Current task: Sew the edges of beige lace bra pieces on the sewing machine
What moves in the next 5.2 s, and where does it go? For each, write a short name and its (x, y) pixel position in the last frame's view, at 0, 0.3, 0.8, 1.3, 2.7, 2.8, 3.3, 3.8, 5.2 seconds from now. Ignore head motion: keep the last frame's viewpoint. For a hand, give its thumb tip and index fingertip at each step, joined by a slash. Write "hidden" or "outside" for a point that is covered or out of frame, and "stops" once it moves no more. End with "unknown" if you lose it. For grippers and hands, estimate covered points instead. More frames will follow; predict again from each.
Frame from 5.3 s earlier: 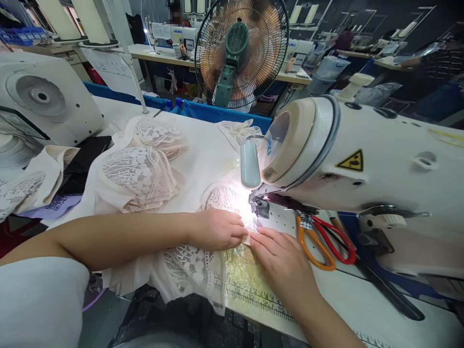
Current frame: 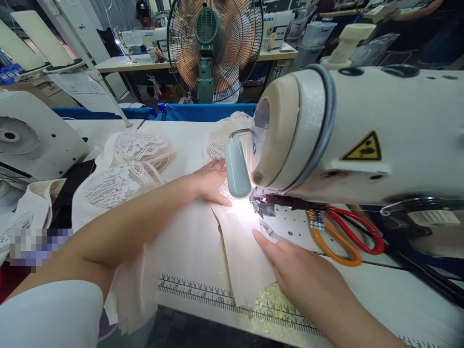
beige lace bra piece: (232, 203) (232, 201) (225, 189) (222, 174) (218, 153) (218, 151) (227, 156) (208, 204) (113, 154)
right hand: (284, 261)/(254, 232) (293, 272)/(257, 241) (302, 290)/(260, 260) (293, 268)/(257, 240) (268, 256)/(256, 235) (266, 260)/(256, 240) unknown

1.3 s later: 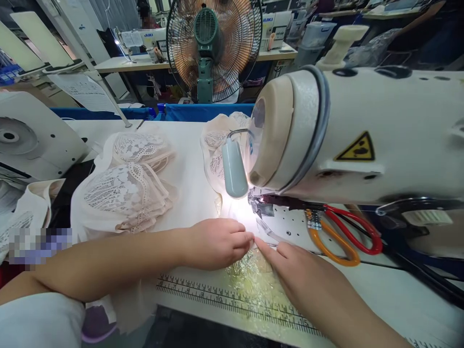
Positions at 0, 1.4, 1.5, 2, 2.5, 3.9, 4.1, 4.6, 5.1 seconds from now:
beige lace bra piece: (221, 174) (210, 154) (211, 152) (222, 157) (173, 225) (80, 157) (82, 166) (123, 219) (177, 248)
left hand: (248, 251)/(246, 247) (240, 200)/(241, 194) (236, 195)/(235, 189) (217, 145)/(213, 141) (178, 223)/(188, 218) outside outside (138, 136)/(136, 144) unknown
right hand: (291, 267)/(256, 240) (267, 256)/(254, 235) (265, 260)/(254, 240) unknown

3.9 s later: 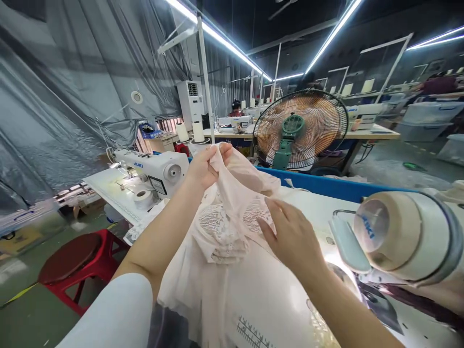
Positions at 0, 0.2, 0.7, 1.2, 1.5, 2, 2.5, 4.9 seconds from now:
beige lace bra piece: (246, 198) (242, 202) (269, 247) (304, 279) (303, 281) (326, 298) (319, 292) (347, 195)
left hand: (216, 147)/(224, 143) (213, 152)/(219, 149) (252, 188)/(252, 193) unknown
right hand: (260, 218)/(262, 202) (246, 196)/(246, 197) (300, 256)/(303, 279) (351, 295)/(331, 292) unknown

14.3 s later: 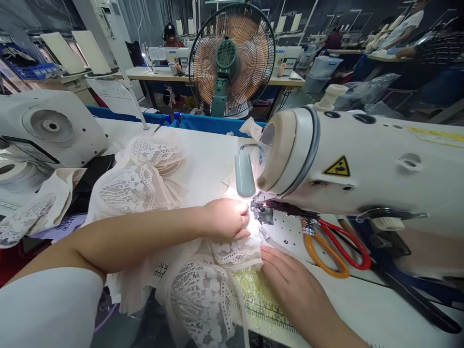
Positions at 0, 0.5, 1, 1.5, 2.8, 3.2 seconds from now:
beige lace bra piece: (216, 263) (220, 253) (215, 238) (215, 244) (218, 217) (218, 222)
left hand: (248, 236)/(243, 222) (249, 232)/(244, 212) (237, 225)/(236, 227) (243, 249)/(253, 247) (247, 201)/(255, 197) (243, 218)/(237, 220)
right hand: (275, 269)/(257, 260) (267, 255)/(251, 253) (263, 255)/(249, 244) (262, 272)/(253, 261) (253, 252)/(247, 238) (251, 260)/(248, 242)

